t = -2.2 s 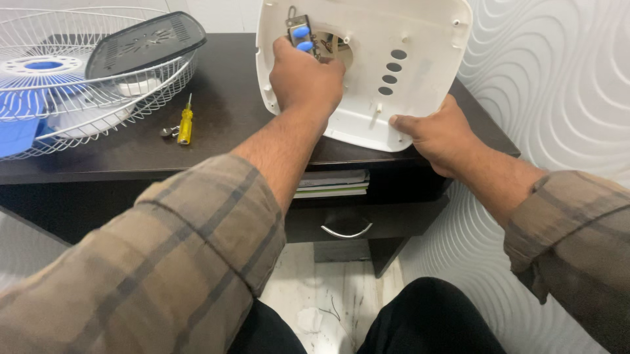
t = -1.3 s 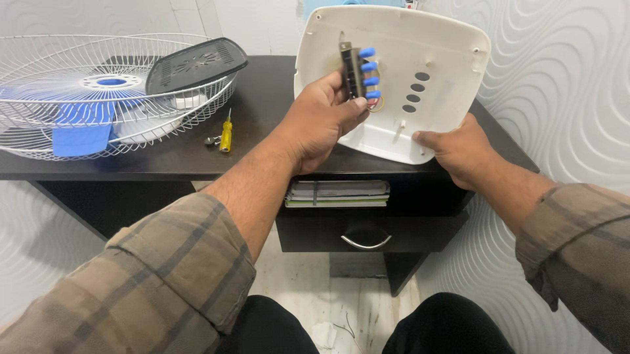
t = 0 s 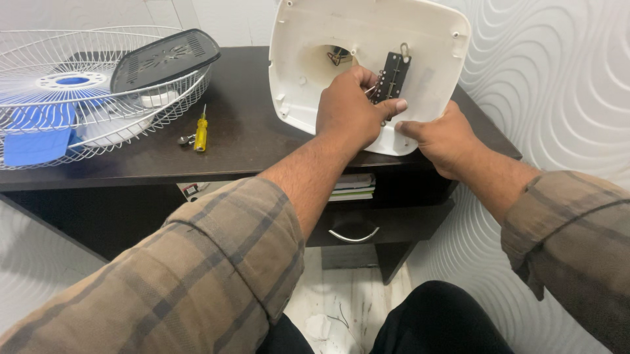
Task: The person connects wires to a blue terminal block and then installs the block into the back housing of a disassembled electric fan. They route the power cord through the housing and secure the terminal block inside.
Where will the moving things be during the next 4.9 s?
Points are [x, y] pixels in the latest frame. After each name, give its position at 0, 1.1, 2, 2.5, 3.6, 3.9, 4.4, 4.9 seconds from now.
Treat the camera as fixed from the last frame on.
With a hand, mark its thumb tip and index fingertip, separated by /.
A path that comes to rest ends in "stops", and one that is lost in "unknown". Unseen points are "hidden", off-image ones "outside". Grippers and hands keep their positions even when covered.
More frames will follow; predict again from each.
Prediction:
black switch block with blue buttons: [392, 79] [397, 83] [394, 74] [394, 75] [392, 66] [394, 66] [389, 80] [389, 81]
sleeved bundle of colored wires: [368, 90] [376, 92] hidden hidden hidden hidden [354, 99] [354, 99]
left hand: [404, 105]/[375, 90] [406, 113]/[369, 80] [398, 94]/[380, 64] [402, 92]/[372, 78] [398, 84]/[375, 62] [404, 82]/[383, 67] [339, 73]/[332, 70] [360, 116]/[334, 111]
right hand: [398, 127]/[397, 104] [395, 124]/[392, 105] [391, 125]/[389, 104] [392, 120]/[392, 103] [412, 100]/[402, 82] [400, 102]/[401, 84] [392, 102]/[397, 87] [393, 102]/[396, 90]

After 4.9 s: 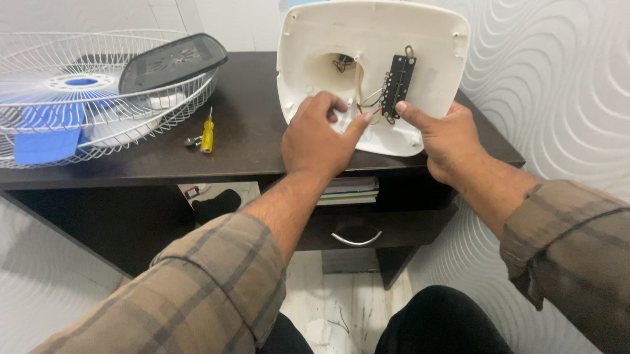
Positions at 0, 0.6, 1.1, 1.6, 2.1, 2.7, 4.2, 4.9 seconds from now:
sleeved bundle of colored wires: [361, 103] [361, 102] [367, 103] [367, 96] [369, 96] [368, 93] [362, 101] [363, 102]
left hand: [367, 120]/[341, 114] [356, 125]/[350, 119] [385, 121]/[363, 104] [374, 107]/[365, 90] [376, 115]/[373, 106] [375, 110]/[374, 95] [360, 108]/[356, 111] [377, 124]/[365, 128]

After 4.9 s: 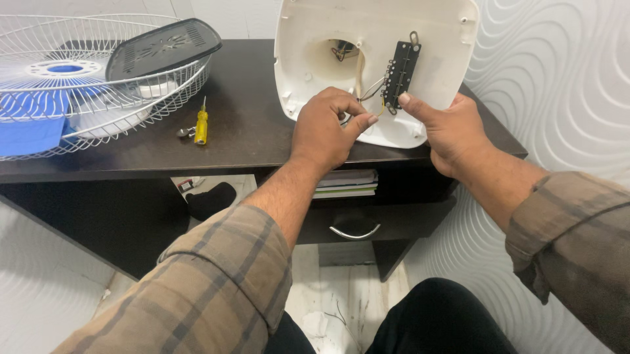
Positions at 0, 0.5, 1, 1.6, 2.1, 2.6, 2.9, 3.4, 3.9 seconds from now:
sleeved bundle of colored wires: [361, 95] [362, 96] [359, 91] [354, 94] [354, 81] [355, 72] [353, 70] [353, 73] [346, 83]
left hand: [375, 118]/[362, 122] [379, 127]/[364, 128] [385, 125]/[376, 105] [351, 111]/[329, 104] [356, 87]/[347, 83] [368, 77]/[338, 76] [370, 77]/[333, 68] [368, 80]/[335, 78] [344, 100]/[337, 80]

